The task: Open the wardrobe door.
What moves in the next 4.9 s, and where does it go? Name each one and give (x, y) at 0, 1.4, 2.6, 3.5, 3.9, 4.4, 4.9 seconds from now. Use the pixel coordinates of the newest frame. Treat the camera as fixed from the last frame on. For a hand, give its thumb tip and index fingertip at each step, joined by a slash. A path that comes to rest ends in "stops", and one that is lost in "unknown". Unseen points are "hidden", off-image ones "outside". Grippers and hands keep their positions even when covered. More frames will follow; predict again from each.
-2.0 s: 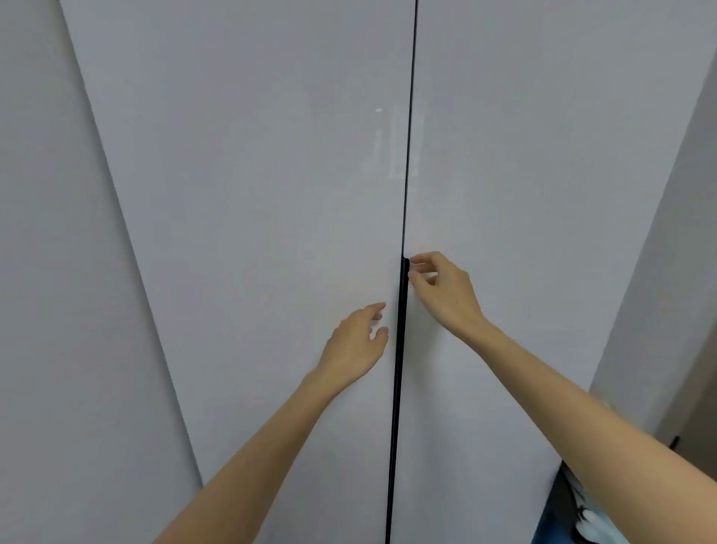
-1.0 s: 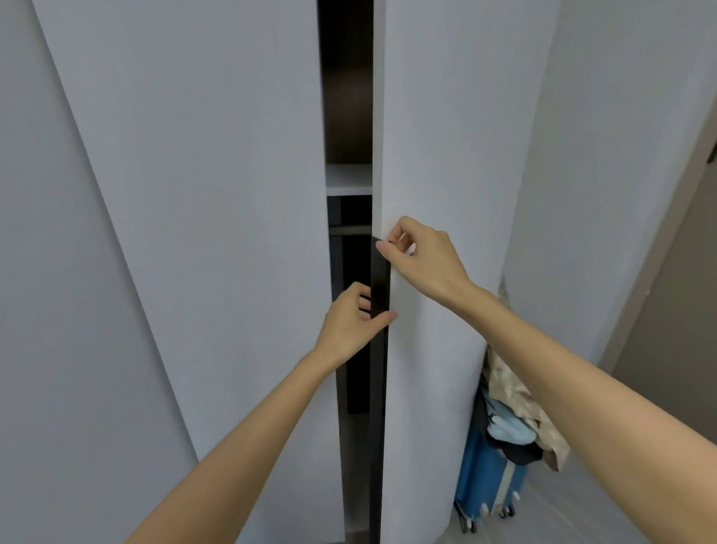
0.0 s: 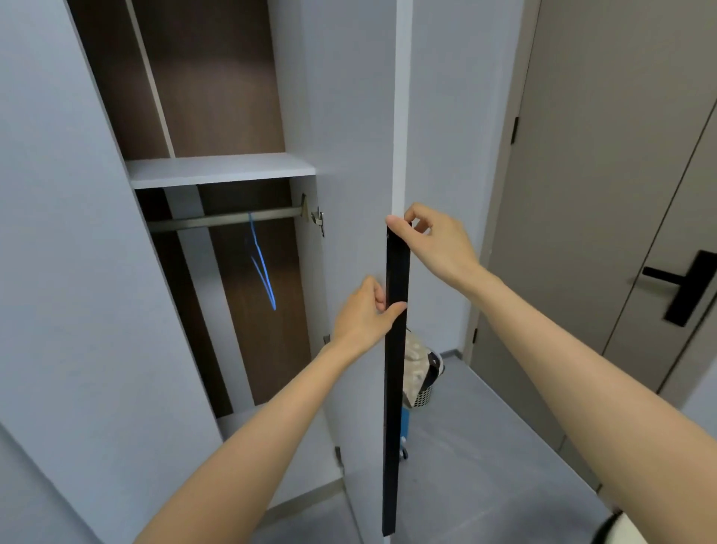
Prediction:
white wardrobe door with black handle: (361, 252) (357, 476) stops
plain white wardrobe door: (78, 292) (32, 237) outside outside outside outside outside
left hand: (403, 301)/(382, 302) (168, 258)/(94, 228) (59, 337)/outside outside outside (3, 445)/(2, 400) (341, 500)/(345, 447)
right hand: (390, 215)/(404, 235) (132, 216)/(139, 203) (7, 273)/outside outside outside (87, 403)/(68, 396) (416, 529)/(399, 507)

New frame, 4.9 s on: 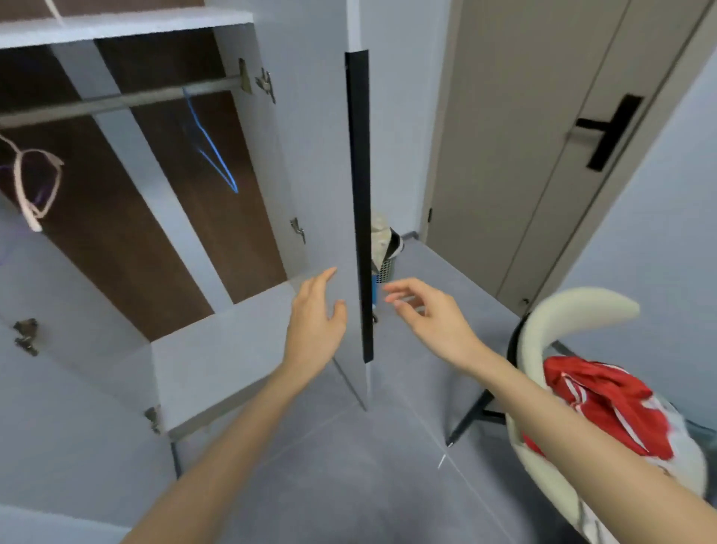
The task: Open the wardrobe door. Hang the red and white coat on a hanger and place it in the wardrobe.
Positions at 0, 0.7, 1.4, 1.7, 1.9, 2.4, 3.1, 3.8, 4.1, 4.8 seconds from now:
red and white coat: (611, 404) (611, 404) (629, 398) (612, 405) (617, 400) (656, 383) (563, 440) outside outside outside
left hand: (338, 298)/(334, 264) (567, 378)/(583, 353) (617, 386)/(616, 368) (595, 394)/(594, 381) (583, 376)/(589, 377) (623, 350)/(625, 359) (609, 374)/(612, 380) outside/(411, 521) (240, 517)/(240, 539) (51, 492)/(33, 452)
right hand: (396, 301)/(383, 291) (663, 457)/(649, 435) (663, 436)/(665, 415) (646, 437)/(644, 427) (668, 429)/(666, 423) outside (597, 443)/(599, 406) (506, 416)/(497, 405) (313, 408)/(330, 378) (77, 428)/(87, 444)

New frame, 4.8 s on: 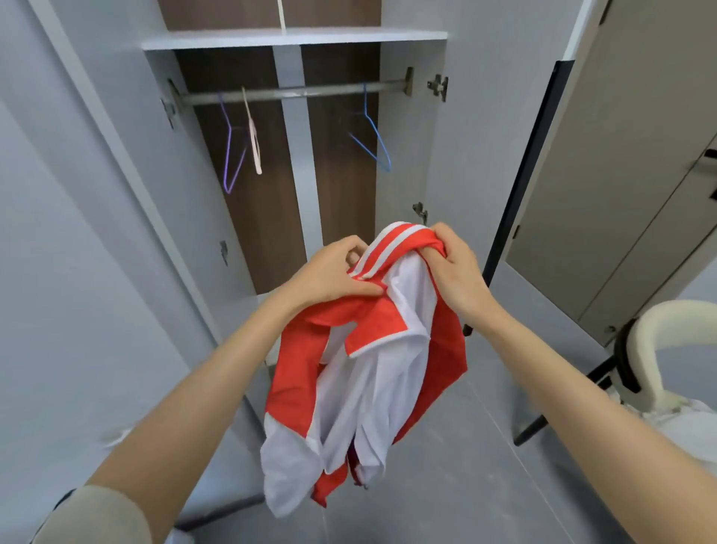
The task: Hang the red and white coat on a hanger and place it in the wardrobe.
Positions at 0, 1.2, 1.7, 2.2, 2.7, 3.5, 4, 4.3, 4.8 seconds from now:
red and white coat: (370, 353) (430, 298) (523, 383) (711, 440) outside outside outside outside outside
left hand: (380, 286)/(371, 263) (401, 260)/(399, 274) (485, 289)/(476, 296) (658, 345)/(665, 356) outside outside outside outside/(712, 439) (699, 415)/(692, 413)
right hand: (422, 242)/(422, 255) (481, 200)/(475, 194) (615, 294)/(616, 309) outside outside outside outside outside outside

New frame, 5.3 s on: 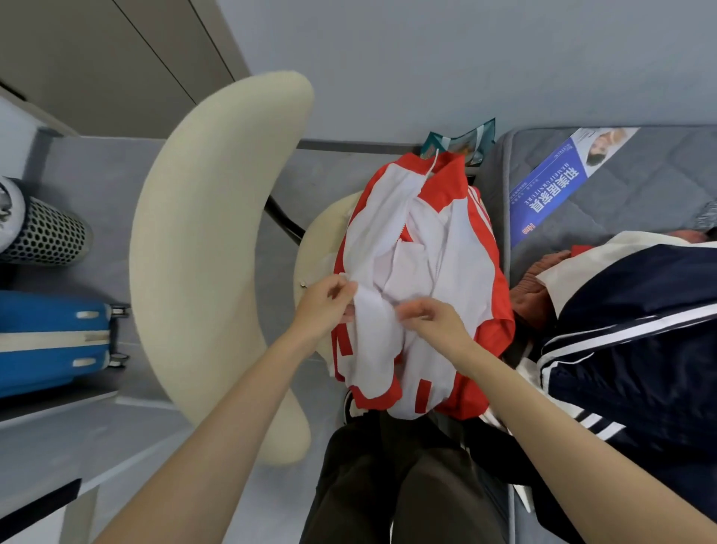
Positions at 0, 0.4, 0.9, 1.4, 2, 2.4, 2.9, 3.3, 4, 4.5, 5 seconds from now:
red and white coat: (417, 283) (427, 290) (425, 286) (421, 285) (434, 291) (424, 285) (412, 284) (409, 285) (422, 280) (420, 279) (411, 279)
left hand: (355, 283)/(355, 298) (387, 249)/(383, 263) (382, 318)/(376, 280) (387, 318)/(372, 297) (357, 242)/(360, 231) (400, 322)/(396, 292) (366, 318)/(352, 299) (360, 311)/(346, 299) (470, 318)/(483, 306) (315, 312)/(373, 302) (360, 295)/(381, 291)
right hand: (404, 321)/(397, 311) (412, 338)/(416, 303) (451, 338)/(433, 319) (426, 319)/(435, 325) (540, 216)/(542, 228) (485, 297)/(468, 272) (474, 305)/(505, 297) (481, 341)/(513, 313) (501, 250)/(521, 234) (433, 282)/(427, 272) (418, 265)/(414, 249)

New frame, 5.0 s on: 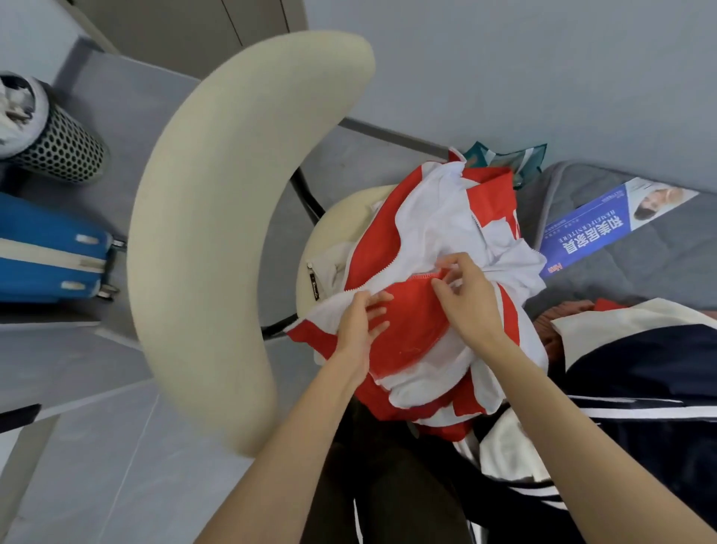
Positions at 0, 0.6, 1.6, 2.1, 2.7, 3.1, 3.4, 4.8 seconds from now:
red and white coat: (426, 292) (445, 294) (454, 290) (467, 288) (459, 293) (458, 292) (464, 294) (447, 284)
left hand: (368, 294)/(392, 296) (351, 271)/(399, 283) (429, 304)/(426, 299) (426, 303)/(422, 301) (426, 308)/(421, 301) (443, 314)/(437, 308) (439, 289)/(439, 284) (403, 291)/(400, 286)
right hand: (437, 279)/(437, 261) (496, 274)/(505, 266) (499, 290)/(496, 284) (549, 304)/(545, 283) (505, 345)/(523, 317) (518, 325)/(524, 325) (528, 304)/(523, 301) (426, 306)/(434, 332)

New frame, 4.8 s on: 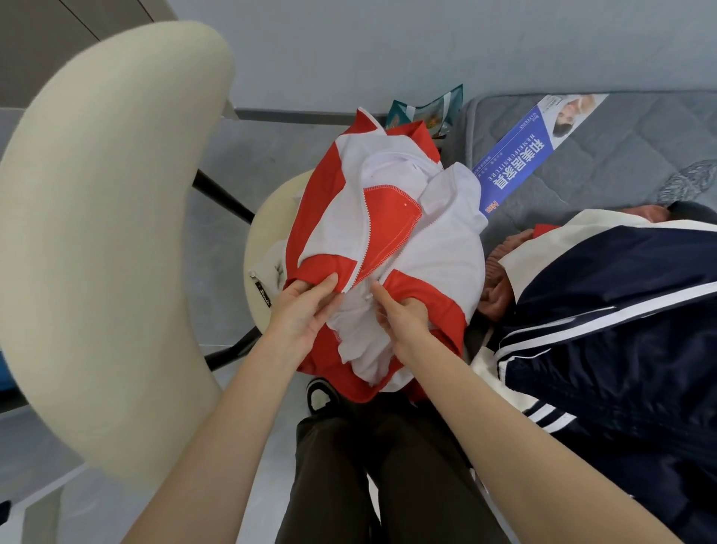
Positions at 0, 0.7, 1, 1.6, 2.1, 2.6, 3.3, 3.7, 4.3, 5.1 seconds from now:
red and white coat: (381, 256) (389, 263) (387, 265) (387, 266) (387, 268) (388, 268) (388, 267) (387, 267) (371, 273) (355, 282)
left hand: (337, 276)/(334, 272) (398, 289)/(394, 288) (388, 286)/(385, 288) (391, 289)/(388, 294) (392, 294)/(388, 297) (394, 298)/(388, 300) (397, 309)/(382, 323) (387, 332)/(383, 332) (332, 344)/(310, 360) (267, 381)/(266, 362)
right hand: (369, 283)/(383, 307) (399, 315)/(387, 318) (398, 314)/(390, 321) (401, 313)/(393, 321) (399, 317)/(391, 322) (400, 318)/(393, 324) (401, 325)/(392, 331) (405, 341)/(397, 346) (374, 281)/(367, 287) (391, 198)/(385, 201)

